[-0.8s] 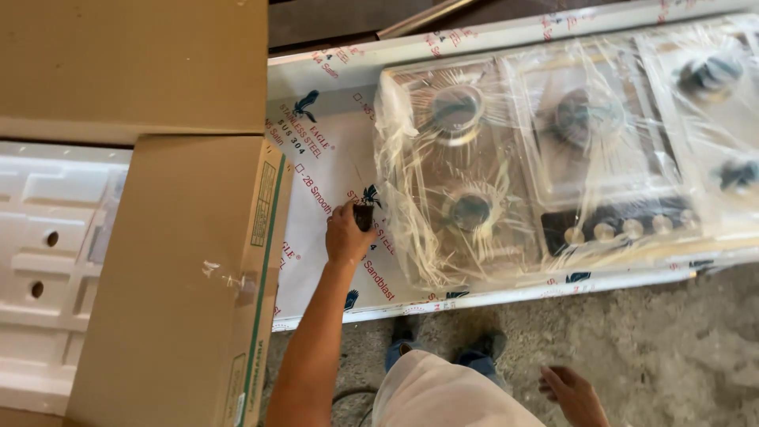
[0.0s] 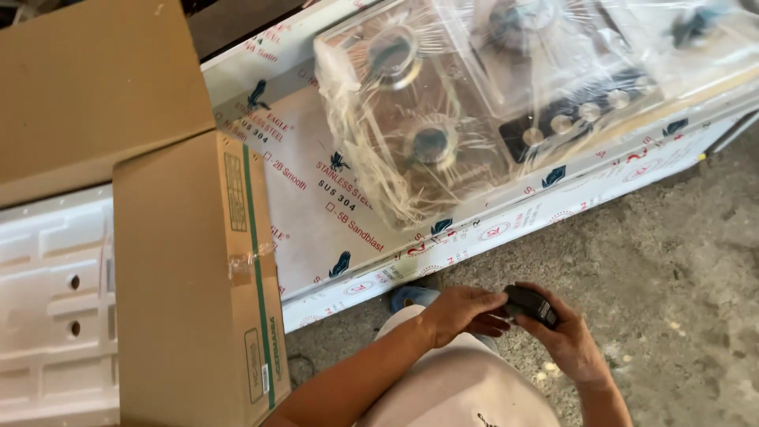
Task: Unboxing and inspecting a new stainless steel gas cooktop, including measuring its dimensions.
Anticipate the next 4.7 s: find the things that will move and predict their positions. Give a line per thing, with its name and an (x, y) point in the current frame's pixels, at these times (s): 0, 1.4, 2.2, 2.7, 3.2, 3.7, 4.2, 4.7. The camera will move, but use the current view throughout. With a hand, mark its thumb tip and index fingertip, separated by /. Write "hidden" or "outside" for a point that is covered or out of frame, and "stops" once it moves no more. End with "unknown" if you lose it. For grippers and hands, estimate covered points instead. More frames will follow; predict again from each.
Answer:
black tape measure: (530, 306) hidden hidden hidden hidden (430, 339) (438, 299) (397, 309)
plastic-wrapped stainless steel gas cooktop: (534, 53) (550, 121) (554, 125) (563, 124) (577, 131) (569, 143) (535, 129) (535, 129)
left hand: (501, 293)/(506, 301) (350, 76)/(338, 56) (338, 69)/(347, 81) (352, 56)/(344, 57) (383, 56)/(376, 30) (359, 97)/(354, 76) (414, 280)/(425, 274) (383, 266)/(387, 266)
right hand: (522, 318)/(521, 285) (420, 278)/(421, 284) (425, 292)/(416, 295) (429, 299)/(419, 304) (421, 286)/(416, 282) (437, 316)/(437, 307) (468, 310)/(468, 283) (374, 312)/(407, 297)

